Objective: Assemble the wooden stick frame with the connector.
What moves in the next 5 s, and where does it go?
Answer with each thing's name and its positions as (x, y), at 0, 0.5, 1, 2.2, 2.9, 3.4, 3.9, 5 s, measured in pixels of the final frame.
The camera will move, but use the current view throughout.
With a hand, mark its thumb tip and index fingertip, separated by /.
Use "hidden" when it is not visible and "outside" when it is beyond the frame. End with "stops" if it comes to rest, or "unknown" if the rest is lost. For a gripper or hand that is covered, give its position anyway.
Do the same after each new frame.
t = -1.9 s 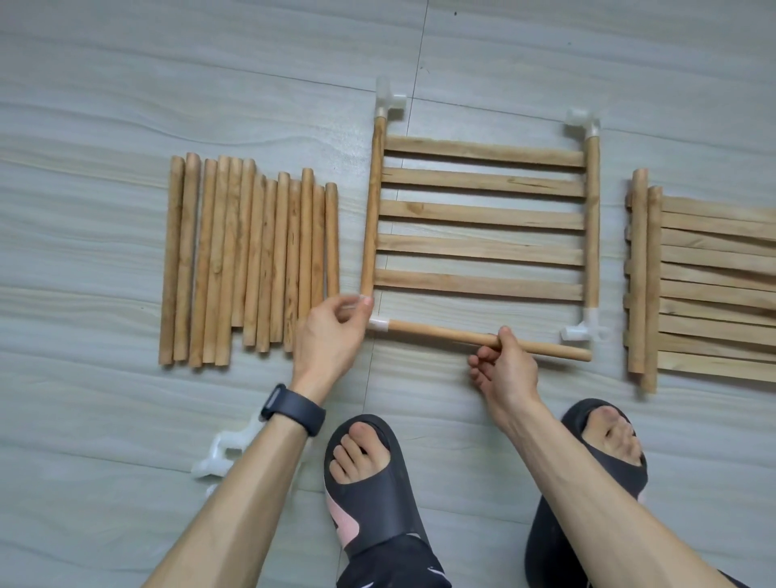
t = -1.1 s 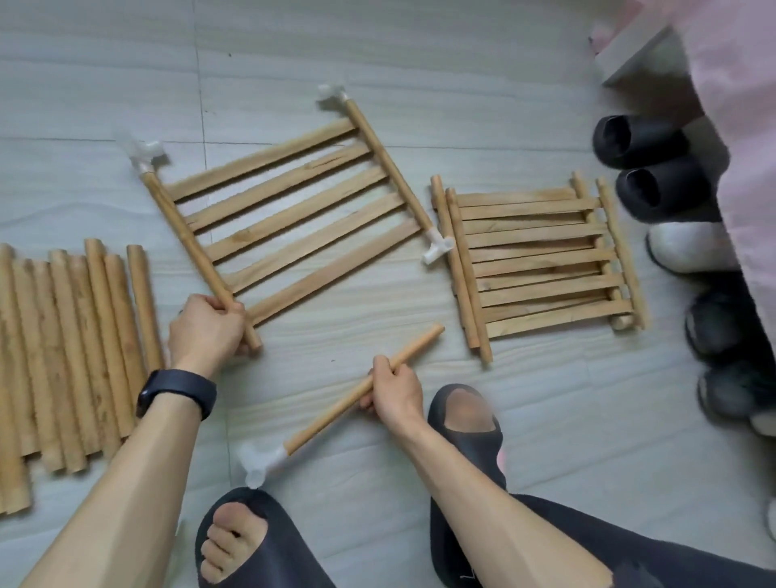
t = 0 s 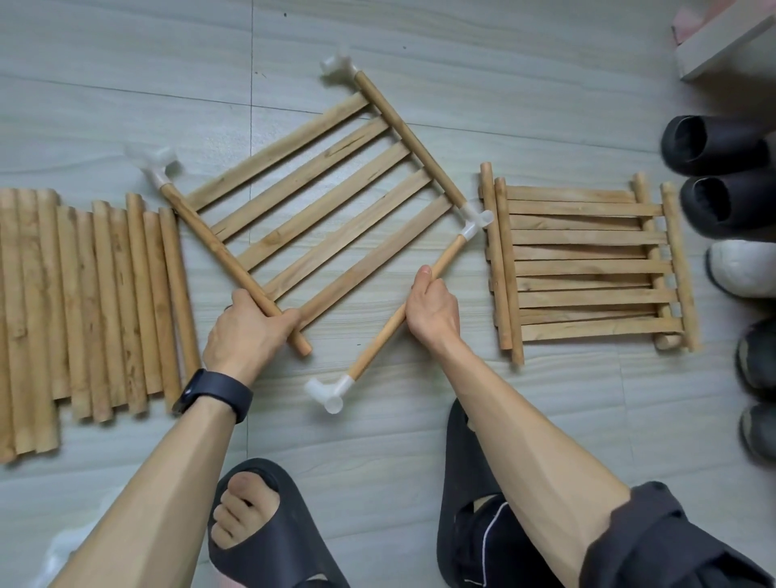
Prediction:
slatted wooden panel with corner connectors: (323, 206) (331, 211) (326, 205) (307, 203) (310, 203) (331, 213) (330, 210) (367, 213)
round wooden stick: (406, 308) (401, 303) (408, 294) (418, 259) (419, 262) (422, 290) (426, 283) (367, 328)
white plastic corner connector: (330, 392) (310, 372) (316, 379) (354, 359) (353, 360) (346, 376) (341, 373) hidden
left hand: (294, 311)/(260, 313) (293, 310)/(263, 315) (296, 313)/(265, 314) (318, 319)/(278, 328) (321, 320)/(282, 328) (316, 323)/(278, 325) (319, 323)/(277, 325) (301, 359)/(270, 287)
right hand: (427, 263)/(418, 290) (389, 285)/(399, 335) (344, 343)/(341, 375) (382, 312)/(385, 340) (365, 312)/(397, 313) (338, 371)/(346, 351) (342, 362)/(351, 351) (454, 345)/(437, 266)

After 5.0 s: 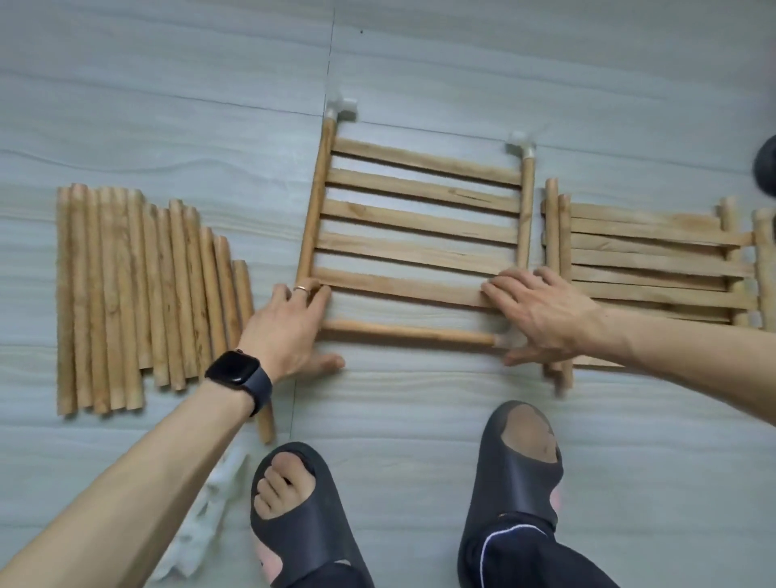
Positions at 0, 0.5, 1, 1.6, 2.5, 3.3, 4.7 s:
slatted wooden panel with corner connectors: (420, 223) (425, 215) (420, 218) (414, 144) (395, 267) (413, 244) (412, 211)
round wooden stick: (410, 333) (417, 321) (422, 320) (347, 184) (373, 90) (419, 106) (419, 106)
white plastic corner connector: hidden (329, 308) (338, 313) (518, 110) stops
left hand: (346, 356)/(324, 286) (313, 326)/(336, 246) (302, 315)/(320, 274) (334, 208)/(320, 223) (312, 175)/(343, 162) (311, 301)/(295, 277) (254, 288)/(258, 261)
right hand: (496, 360)/(485, 279) (504, 349)/(499, 285) (523, 335)/(507, 286) (395, 281)/(430, 252) (494, 224)/(501, 238) (440, 320)/(450, 270) (384, 298)/(396, 285)

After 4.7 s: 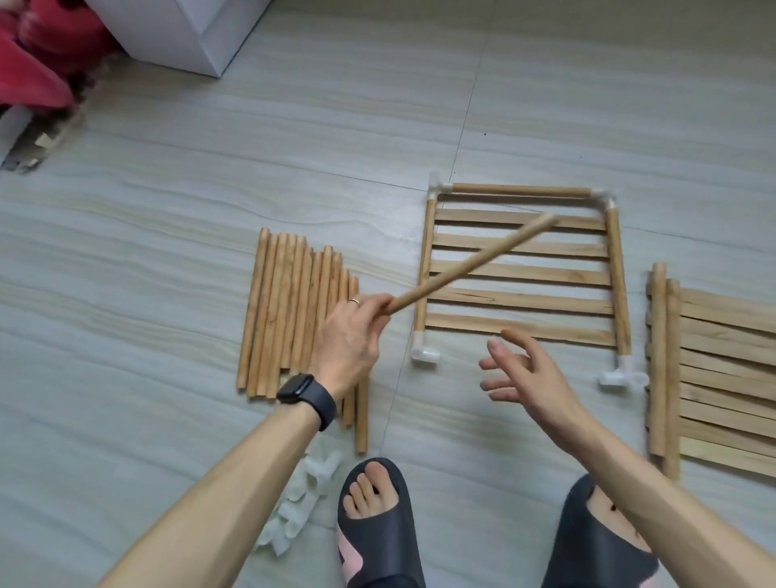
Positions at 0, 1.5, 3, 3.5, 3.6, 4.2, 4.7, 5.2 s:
slatted wooden panel with corner connectors: (520, 273) (530, 273) (520, 283) (520, 271) (521, 269) (524, 269) (530, 271) (538, 269)
round wooden stick: (467, 265) (536, 378) (524, 387) (516, 375) (516, 371) (500, 367) (505, 368) (515, 361)
white plastic corner connector: (623, 377) (623, 377) (633, 374) (618, 386) (613, 388) (600, 398) (613, 407) hidden
left hand: (383, 316)/(389, 297) (425, 343)/(412, 332) (421, 352)/(422, 359) (415, 310)/(429, 323) (415, 302)/(430, 316) (415, 289)/(426, 304) (416, 290)/(427, 303) (423, 286)/(434, 300)
right hand: (490, 339)/(495, 334) (519, 360)/(516, 372) (620, 357)/(624, 384) (621, 354)/(606, 369) (616, 356)/(601, 378) (600, 371)/(592, 391) (612, 384)/(589, 385) (614, 374)/(599, 388)

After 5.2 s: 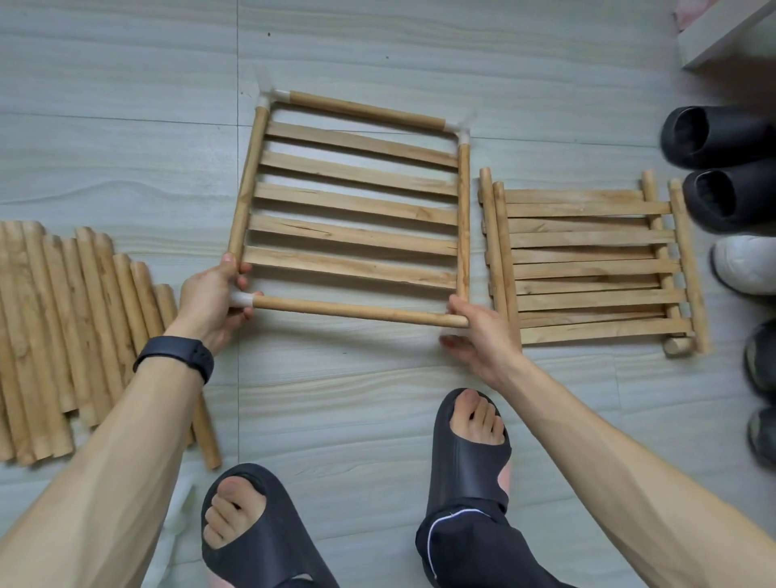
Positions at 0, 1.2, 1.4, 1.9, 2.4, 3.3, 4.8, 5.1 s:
slatted wooden panel with corner connectors: (356, 204) (338, 198) (353, 210) (354, 207) (358, 207) (355, 201) (353, 184) (355, 174)
round wooden stick: (359, 312) (368, 307) (357, 325) (365, 323) (373, 324) (360, 310) (343, 311) (343, 306)
white plastic corner connector: hidden (487, 296) (467, 319) (459, 332) (461, 330) (467, 297) (456, 314) (458, 305)
left hand: (232, 254)/(252, 267) (236, 271)/(257, 283) (240, 275)/(257, 290) (287, 284)/(257, 258) (286, 267)/(247, 240) (242, 274)/(235, 278) (337, 245)/(331, 249) (337, 232)/(334, 239)
right hand: (453, 296)/(444, 313) (484, 291)/(476, 299) (461, 323)/(459, 322) (470, 307)/(450, 321) (452, 296)/(454, 309) (454, 296)/(456, 295) (463, 292)/(442, 287) (465, 282)/(446, 277)

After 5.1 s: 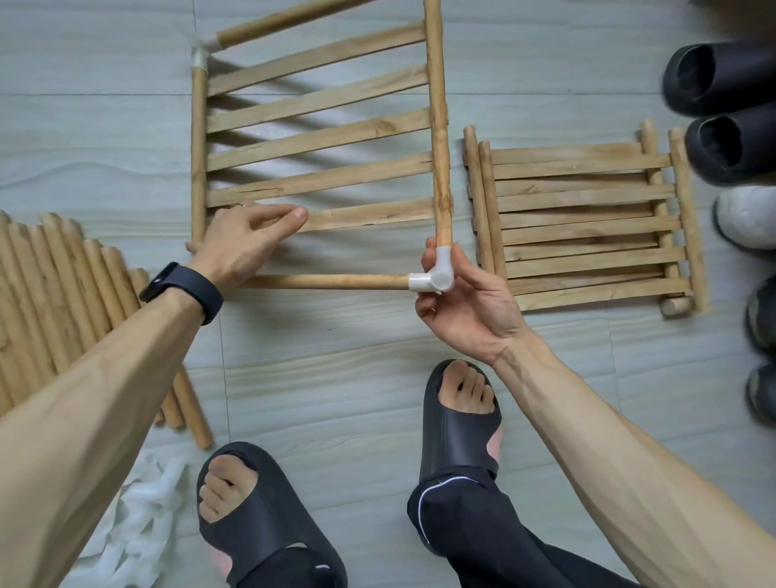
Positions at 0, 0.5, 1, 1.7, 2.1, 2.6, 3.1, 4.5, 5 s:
slatted wooden panel with corner connectors: (319, 139) (313, 165) (303, 191) (306, 192) (343, 195) (336, 189) (322, 215) (327, 289) (327, 289)
round wooden stick: (318, 281) (303, 291) (279, 310) (290, 307) (346, 306) (348, 298) (335, 331) (322, 423) (322, 423)
white plastic corner connector: (436, 275) (427, 294) (399, 328) (410, 309) hidden hidden hidden (449, 373) (449, 373)
round wooden stick: (173, 361) (173, 361) (173, 361) (173, 361) (173, 361) (173, 361) (173, 361) (173, 361) (159, 371)
left hand: (305, 204)/(307, 212) (370, 307)/(366, 225) (341, 324)/(354, 256) (344, 313)/(357, 254) (266, 330)/(259, 249) (260, 318)/(259, 260) (235, 321)/(242, 288) (310, 328)/(260, 261) (163, 360)/(151, 360)
right hand: (444, 250)/(423, 246) (445, 260)/(418, 271) (385, 347)/(400, 254) (409, 327)/(407, 262) (454, 300)/(430, 239) (458, 285)/(443, 240) (438, 300)/(422, 262) (345, 311)/(352, 241) (321, 369)/(308, 315)

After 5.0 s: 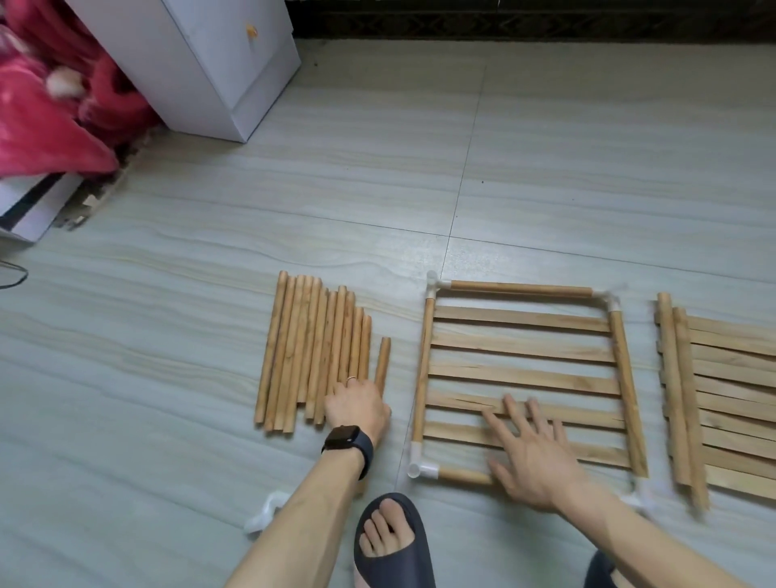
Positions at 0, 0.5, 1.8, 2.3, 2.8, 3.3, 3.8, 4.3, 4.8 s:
round wooden stick: (375, 406) (456, 323) (426, 257) (420, 263) (421, 268) (411, 241) stops
round wooden stick: (363, 370) (363, 370) (363, 370) (363, 370) (363, 370) (363, 370) (364, 393) (514, 341) (735, 269)
left hand: (375, 401)/(364, 398) (449, 299)/(455, 322) (428, 369)/(416, 329) (431, 371)/(412, 337) (430, 372)/(415, 337) (419, 347)/(407, 312) (368, 362)/(360, 364) (491, 311)/(493, 330) (580, 398)/(548, 330)
right hand: (488, 458)/(485, 407) (448, 387)/(445, 316) (424, 234)/(412, 250) (411, 242)/(406, 270) (411, 248)/(407, 277) (427, 324)/(453, 294) (445, 441)/(458, 383) (492, 358)/(479, 327) (736, 246)/(695, 267)

